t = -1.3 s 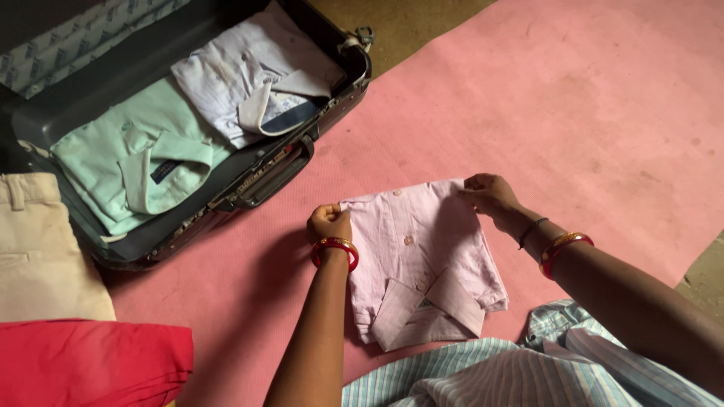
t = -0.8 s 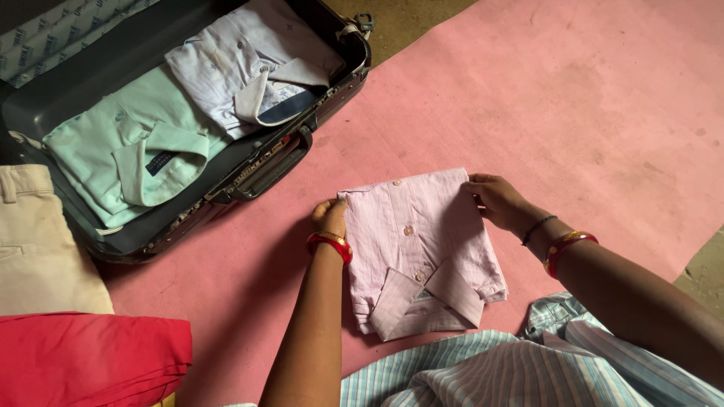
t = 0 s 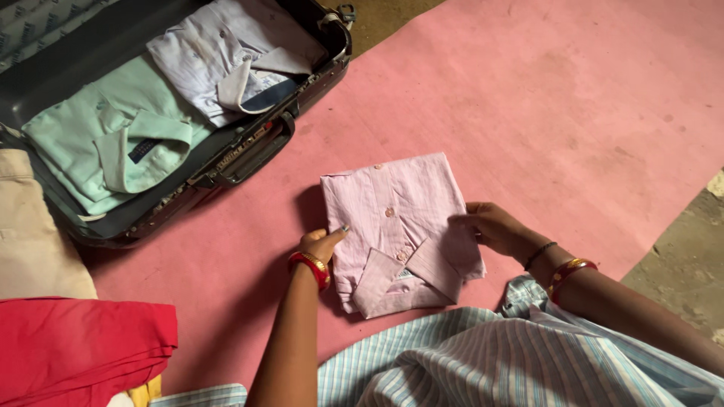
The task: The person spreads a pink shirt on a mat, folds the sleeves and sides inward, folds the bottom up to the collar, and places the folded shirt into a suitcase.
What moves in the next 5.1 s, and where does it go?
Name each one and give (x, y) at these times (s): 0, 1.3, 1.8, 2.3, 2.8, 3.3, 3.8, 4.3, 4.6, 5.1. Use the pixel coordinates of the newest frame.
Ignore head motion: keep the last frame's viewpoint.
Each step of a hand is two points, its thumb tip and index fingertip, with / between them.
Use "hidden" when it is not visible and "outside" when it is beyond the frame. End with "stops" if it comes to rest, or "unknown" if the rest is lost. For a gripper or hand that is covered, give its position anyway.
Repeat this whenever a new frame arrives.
folded pink shirt: (398, 232) (402, 238) (402, 238) (402, 238) (402, 238) (402, 238) (402, 238) (410, 250) (426, 268) (365, 330)
left hand: (345, 230)/(339, 241) (339, 225)/(318, 207) (396, 264)/(352, 233) (388, 202)/(358, 162) (380, 226)/(353, 193) (368, 255)/(328, 229) (345, 254)/(312, 234) (368, 261)/(337, 238) (376, 240)/(353, 215) (291, 265)/(251, 224)
right hand: (455, 217)/(451, 218) (456, 226)/(464, 190) (443, 259)/(457, 215) (408, 206)/(423, 159) (427, 211)/(446, 169) (413, 272)/(424, 223) (453, 250)/(471, 213) (459, 258)/(468, 230) (472, 252)/(466, 227) (449, 221)/(436, 179)

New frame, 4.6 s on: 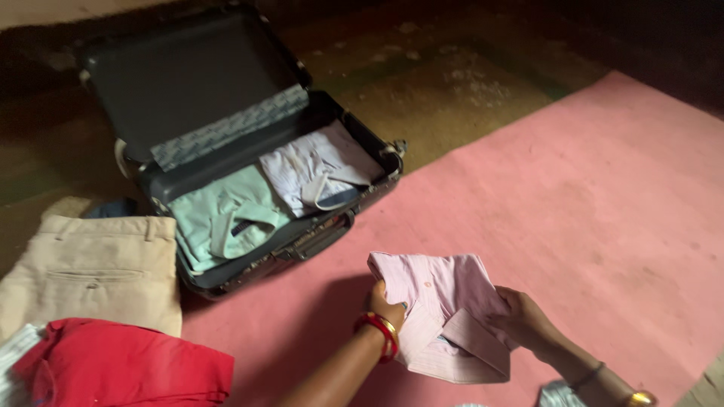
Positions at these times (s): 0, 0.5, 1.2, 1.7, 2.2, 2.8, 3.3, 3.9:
folded pink shirt: (438, 311) (387, 292) (298, 193) (243, 196) (244, 197) (234, 185) (232, 181) (219, 168)
left hand: (403, 304)/(385, 281) (338, 293)/(314, 264) (287, 217)/(267, 204) (247, 228)/(213, 200) (255, 247)/(248, 236) (237, 226)/(232, 228) (236, 231)/(230, 223) (283, 224)/(266, 194)
right hand: (483, 317)/(480, 297) (454, 271)/(447, 243) (360, 176)/(350, 158) (320, 207)/(315, 178) (305, 246)/(276, 213) (295, 228)/(266, 204) (293, 222)/(263, 201) (307, 209)/(308, 172)

